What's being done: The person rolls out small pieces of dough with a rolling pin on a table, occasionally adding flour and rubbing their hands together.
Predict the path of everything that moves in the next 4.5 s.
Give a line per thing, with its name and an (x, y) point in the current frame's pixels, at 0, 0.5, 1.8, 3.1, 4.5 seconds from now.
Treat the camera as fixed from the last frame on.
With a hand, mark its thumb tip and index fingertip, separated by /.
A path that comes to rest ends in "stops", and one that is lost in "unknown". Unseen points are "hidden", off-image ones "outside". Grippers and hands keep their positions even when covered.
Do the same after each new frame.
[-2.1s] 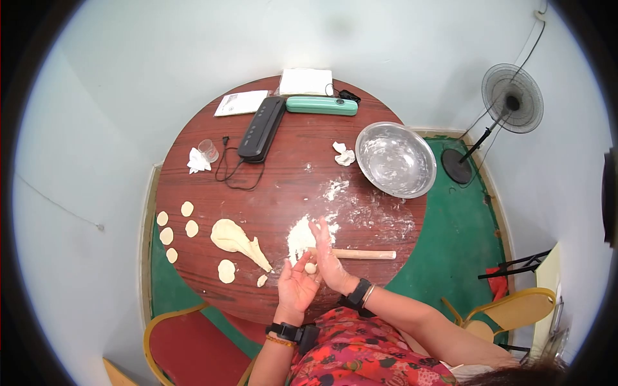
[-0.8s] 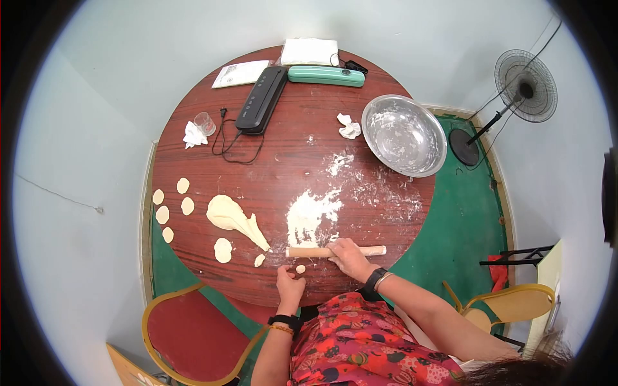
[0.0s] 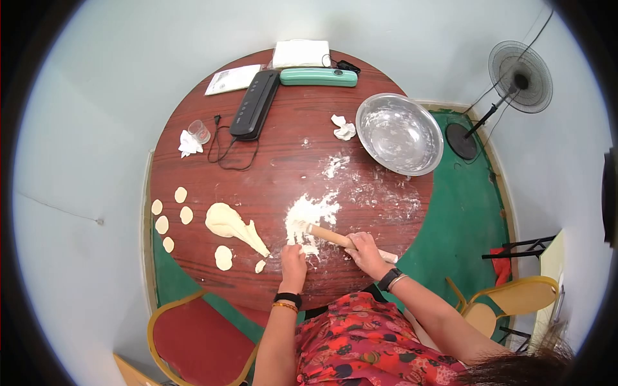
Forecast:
wooden rolling pin: (351, 243) (343, 249) (326, 259) (345, 249) (328, 272)
left hand: (302, 253)/(300, 247) (306, 274)/(300, 266) (286, 256)/(272, 241) (296, 263)/(296, 258) (296, 273)/(283, 255)
right hand: (349, 251)/(348, 237) (340, 256)/(336, 242) (323, 266)/(319, 255) (340, 256)/(341, 242) (324, 276)/(314, 260)

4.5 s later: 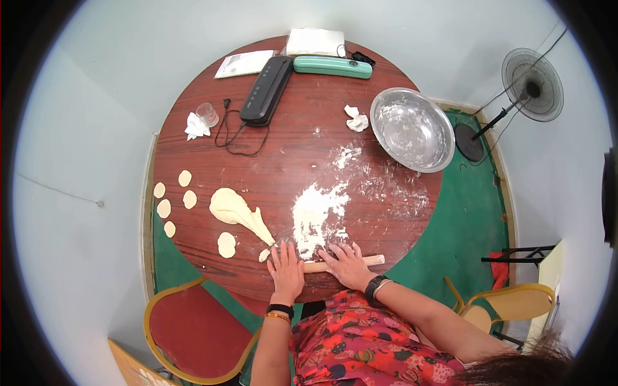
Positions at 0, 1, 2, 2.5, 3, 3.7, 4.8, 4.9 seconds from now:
wooden rolling pin: (334, 264) (336, 248) (339, 261) (337, 264) (336, 253) (345, 247) (339, 256) (339, 256)
small round piece of dough: hidden (306, 249) (307, 265) (307, 265) (307, 265) (309, 258) (310, 264) (310, 264)
left hand: (301, 264)/(289, 245) (303, 261)/(296, 250) (298, 273)/(292, 271) (302, 267)/(292, 248) (299, 246)/(287, 226) (307, 261)/(302, 255) (301, 251)/(289, 233) (301, 246)/(288, 227)
right hand: (329, 269)/(321, 251) (335, 256)/(334, 243) (338, 269)/(337, 257) (342, 268)/(337, 251) (337, 255)/(337, 237) (345, 256)/(347, 242) (341, 256)/(338, 241) (339, 257)/(338, 242)

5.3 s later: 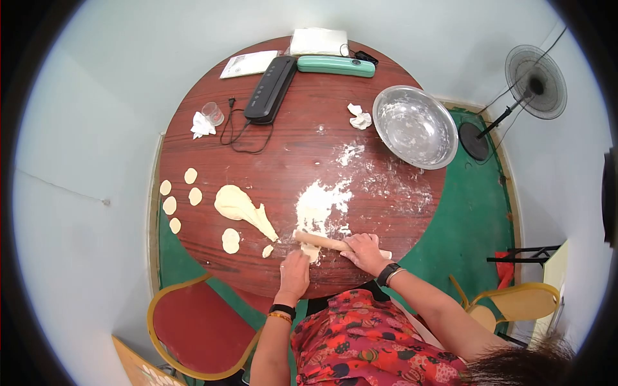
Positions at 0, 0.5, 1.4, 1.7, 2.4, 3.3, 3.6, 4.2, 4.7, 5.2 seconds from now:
wooden rolling pin: (344, 246) (345, 257) (342, 252) (342, 251) (343, 254) (344, 251) (344, 249) (348, 250) (344, 264) (345, 251)
small round piece of dough: (310, 253) (312, 265) (313, 262) stops
left hand: (308, 264)/(306, 255) (319, 281)/(315, 270) (305, 247)/(296, 228) (303, 246)/(291, 227) (321, 279)/(309, 264) (309, 246)/(301, 225) (309, 251)/(302, 233) (321, 278)/(315, 263) (310, 267)/(300, 248) (310, 239)/(302, 219)
right hand: (343, 254)/(344, 241) (347, 266)/(346, 253) (344, 252)/(341, 234) (344, 258)/(343, 244) (345, 262)/(345, 249) (346, 249)/(344, 232) (344, 256)/(343, 242) (348, 257)/(349, 245) (348, 269)/(345, 253) (346, 251)/(347, 234)

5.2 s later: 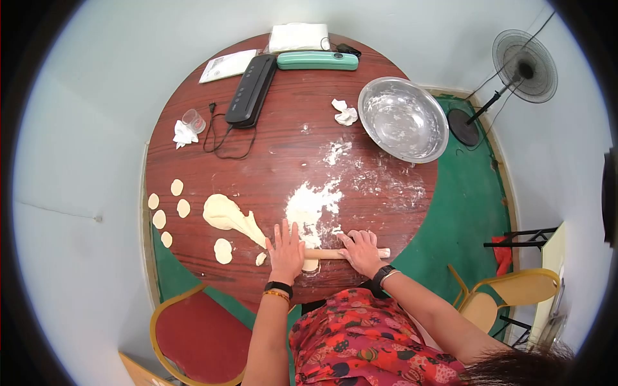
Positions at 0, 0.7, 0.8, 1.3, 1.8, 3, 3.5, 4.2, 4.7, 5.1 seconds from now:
left hand: (302, 244)/(293, 224) (319, 284)/(312, 270) (319, 287)/(310, 273) (307, 275)/(295, 254) (304, 244)/(291, 224) (305, 272)/(292, 252) (299, 247)/(288, 228) (317, 290)/(309, 275) (301, 271)/(292, 251) (296, 249)/(286, 229)
right hand: (341, 253)/(339, 236) (342, 260)/(341, 246) (343, 266)/(342, 253) (343, 270)/(337, 252) (341, 259)/(339, 242) (342, 270)/(337, 255) (339, 256)/(335, 242) (345, 266)/(343, 253) (343, 265)/(336, 249) (334, 258)/(328, 241)

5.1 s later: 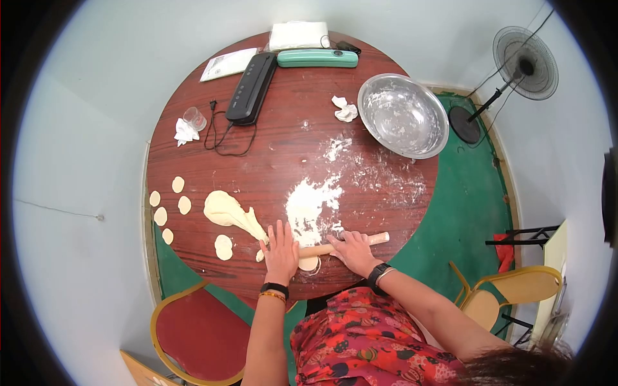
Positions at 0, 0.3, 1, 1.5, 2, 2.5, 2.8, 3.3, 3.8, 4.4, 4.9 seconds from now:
wooden rolling pin: (339, 247) (341, 244) (343, 266) (340, 251) (339, 249) (342, 256) (343, 268) (340, 254) (343, 250) (353, 251) (355, 253)
small round piece of dough: (308, 262) (308, 262) (308, 262) (308, 262) (308, 262) (308, 268) (308, 267) (308, 267) (306, 263) (307, 263) (284, 268)
left hand: (296, 244)/(286, 224) (299, 258)/(292, 241) (309, 283)/(297, 266) (301, 258)/(292, 238) (297, 254)/(285, 236) (316, 285)/(306, 271) (308, 281)/(297, 263) (303, 258)/(294, 237) (308, 281)/(304, 268) (309, 268)/(300, 264) (278, 267)/(277, 263)
right hand: (334, 253)/(328, 237) (337, 251)/(334, 238) (341, 273)/(335, 261) (337, 253)/(330, 238) (338, 256)/(336, 243) (343, 264)/(341, 251) (343, 274)/(337, 261) (336, 260)/(330, 240) (335, 257)/(336, 244) (345, 258)/(348, 244) (349, 260)/(352, 246)

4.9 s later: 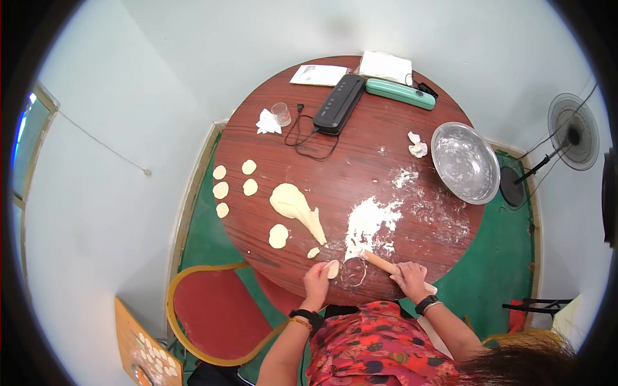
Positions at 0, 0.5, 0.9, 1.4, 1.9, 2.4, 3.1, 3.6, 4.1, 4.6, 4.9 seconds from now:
wooden rolling pin: (400, 272) (396, 273) (395, 276) (399, 270) (405, 262) (407, 254) (415, 257) stops
small round piece of dough: (332, 269) (274, 239) stops
small oblong piece of dough: (313, 253) (313, 253) (313, 252) (321, 258) (329, 267) (328, 268) hidden hidden hidden hidden hidden
left hand: (327, 267)/(327, 264) (266, 243)/(259, 241) (314, 255)/(306, 247) (320, 255)/(319, 250) (328, 258)/(325, 250) (323, 255)/(327, 247) (328, 250)/(350, 241) (332, 254)/(355, 236) (327, 250)/(344, 234) (331, 246)/(351, 230) (322, 241)/(341, 227)
right hand: (392, 278)/(397, 266) (387, 278)/(394, 267) (385, 280)/(392, 269) (389, 274)/(395, 263) (395, 266)/(401, 255) (396, 255)/(403, 245) (342, 279)/(345, 245) (335, 287)/(343, 248) (328, 280)/(337, 243) (335, 257)/(345, 222) (330, 272)/(342, 233)

